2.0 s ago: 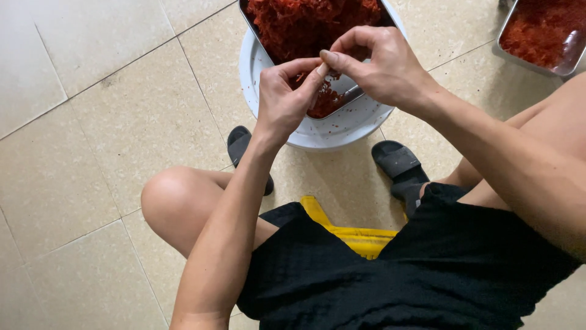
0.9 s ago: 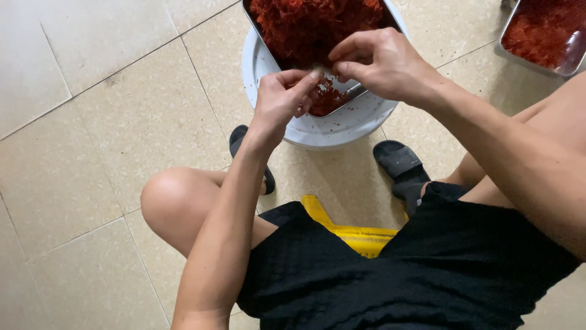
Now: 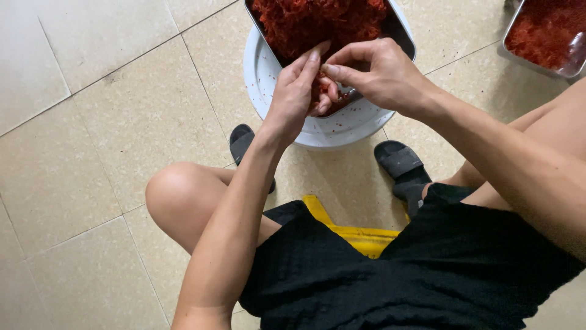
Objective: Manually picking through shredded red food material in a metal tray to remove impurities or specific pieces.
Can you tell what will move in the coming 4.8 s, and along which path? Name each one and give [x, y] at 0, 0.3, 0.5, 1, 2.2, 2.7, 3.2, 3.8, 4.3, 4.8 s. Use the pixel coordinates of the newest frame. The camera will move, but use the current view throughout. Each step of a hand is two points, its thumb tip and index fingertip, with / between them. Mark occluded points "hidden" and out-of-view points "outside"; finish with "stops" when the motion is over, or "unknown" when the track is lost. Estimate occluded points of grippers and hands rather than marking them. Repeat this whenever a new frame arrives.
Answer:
small clump of red shreds: [320, 84] [319, 83] [319, 81] [320, 71] [313, 92] [329, 71] [313, 70] [318, 77] [314, 90] [314, 87]
left hand: [314, 52]/[330, 41] [311, 53]/[326, 36] [310, 50]/[332, 66] [315, 56]/[325, 72] [300, 51]/[337, 63] [324, 71]/[334, 66] [310, 66]/[320, 65] [313, 62]/[331, 80] [305, 52]/[332, 68] [306, 47]/[333, 67]
right hand: [330, 70]/[325, 68] [330, 67]/[323, 66] [331, 66]/[330, 61] [347, 45]/[346, 46] [328, 82]/[334, 70] [337, 58]/[344, 53] [352, 34]/[357, 39] [349, 66]/[345, 63] [323, 81]/[322, 72] [324, 74]/[326, 63]

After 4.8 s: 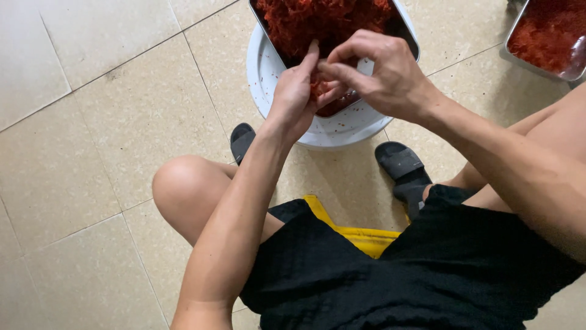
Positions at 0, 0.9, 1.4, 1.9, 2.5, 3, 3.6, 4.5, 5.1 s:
small clump of red shreds: [319, 86] [332, 64] [340, 57] [341, 58] [335, 64] [332, 61] [331, 45] [338, 56] [337, 55]
left hand: [311, 45]/[337, 66] [318, 52]/[337, 64] [327, 63]/[337, 57] [331, 64]/[341, 57] [323, 56]/[335, 58] [321, 54]/[331, 43] [321, 49]/[336, 42] [334, 63]/[344, 63] [339, 64]/[346, 58]
right hand: [329, 72]/[331, 61] [343, 51]/[347, 46] [358, 33]/[359, 36] [345, 43]/[343, 48] [340, 56]/[337, 56] [345, 58]/[342, 50] [341, 51]/[336, 56] [339, 53]/[340, 61] [342, 53]/[341, 57]

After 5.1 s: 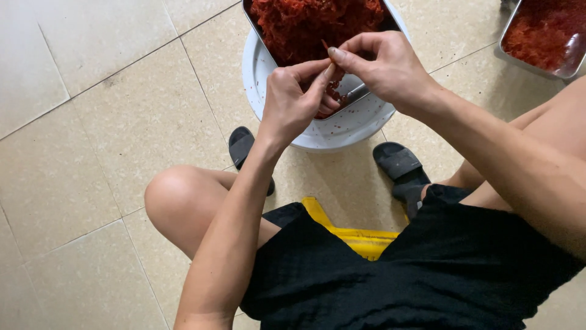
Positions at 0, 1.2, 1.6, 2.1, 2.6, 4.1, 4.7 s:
left hand: [333, 67]/[339, 61] [327, 67]/[335, 65] [319, 64]/[326, 61] [322, 62]/[330, 59] [315, 57]/[324, 52] [317, 60]/[330, 59] [322, 65]/[327, 58]
right hand: [336, 56]/[334, 60] [333, 57]/[333, 61] [345, 43]/[339, 53] [332, 59]/[332, 62] stops

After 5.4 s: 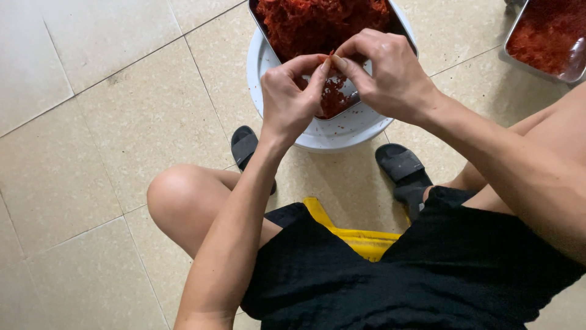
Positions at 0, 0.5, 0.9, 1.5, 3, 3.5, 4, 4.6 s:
small clump of red shreds: [331, 58] [330, 63] [330, 63] [328, 73] [330, 71] [331, 69] [331, 64] [329, 61]
left hand: [328, 63]/[330, 56] [322, 68]/[329, 58] [331, 73]/[323, 44] [333, 81]/[335, 65] [332, 73]/[333, 70] [330, 74]/[336, 68] [325, 68]/[338, 69] [318, 62]/[328, 56]
right hand: [339, 61]/[341, 58] [340, 62]/[349, 55] [340, 62]/[346, 61] [334, 69]/[339, 68] [331, 65]/[335, 62] [332, 64]/[333, 67] [334, 60]/[330, 66] [340, 53]/[342, 51]

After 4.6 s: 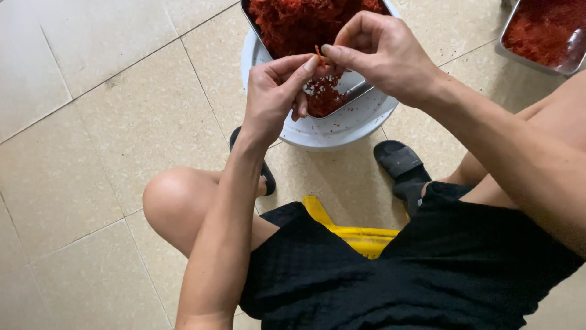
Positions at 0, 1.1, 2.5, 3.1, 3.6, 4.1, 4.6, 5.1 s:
small clump of red shreds: [321, 60] [306, 55] [314, 77] [281, 82] [259, 71] [306, 97] [316, 70] [307, 73]
metal tray heaped with red shreds: [320, 27] [320, 27] [320, 27] [325, 54] [323, 52] [322, 43] stops
left hand: [310, 61]/[321, 55] [301, 54]/[307, 50] [318, 77]/[319, 81] [276, 39]/[306, 51] [245, 40]/[266, 47] [292, 56]/[327, 68] [308, 50]/[327, 46] [299, 52]/[319, 44]
right hand: [332, 51]/[334, 50] [327, 65]/[329, 61] [343, 78]/[337, 66] [307, 125]/[311, 118] [310, 114]/[307, 114] [347, 66]/[349, 60] [324, 71]/[328, 54] [321, 70]/[322, 53]

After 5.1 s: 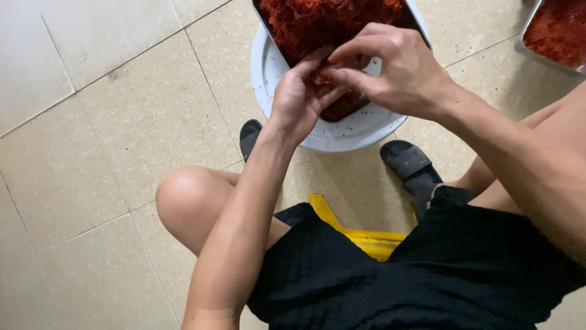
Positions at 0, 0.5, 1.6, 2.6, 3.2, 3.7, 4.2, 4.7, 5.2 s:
small clump of red shreds: [320, 78] [332, 72] [328, 78] [337, 57] [342, 57] [330, 59] [321, 87] [325, 87] [311, 100]
left hand: [312, 55]/[333, 46] [331, 49]/[346, 55] [319, 59]/[331, 60] [327, 37]/[334, 28] [340, 36]/[339, 20] [331, 39]/[340, 26] [318, 42]/[312, 61] [329, 50]/[333, 66] [315, 68]/[320, 81]
right hand: [336, 76]/[337, 58] [344, 63]/[345, 55] [350, 60]/[338, 79] [343, 46]/[331, 64] [344, 54]/[330, 55] [329, 69]/[327, 74] [338, 70]/[332, 79] outside outside

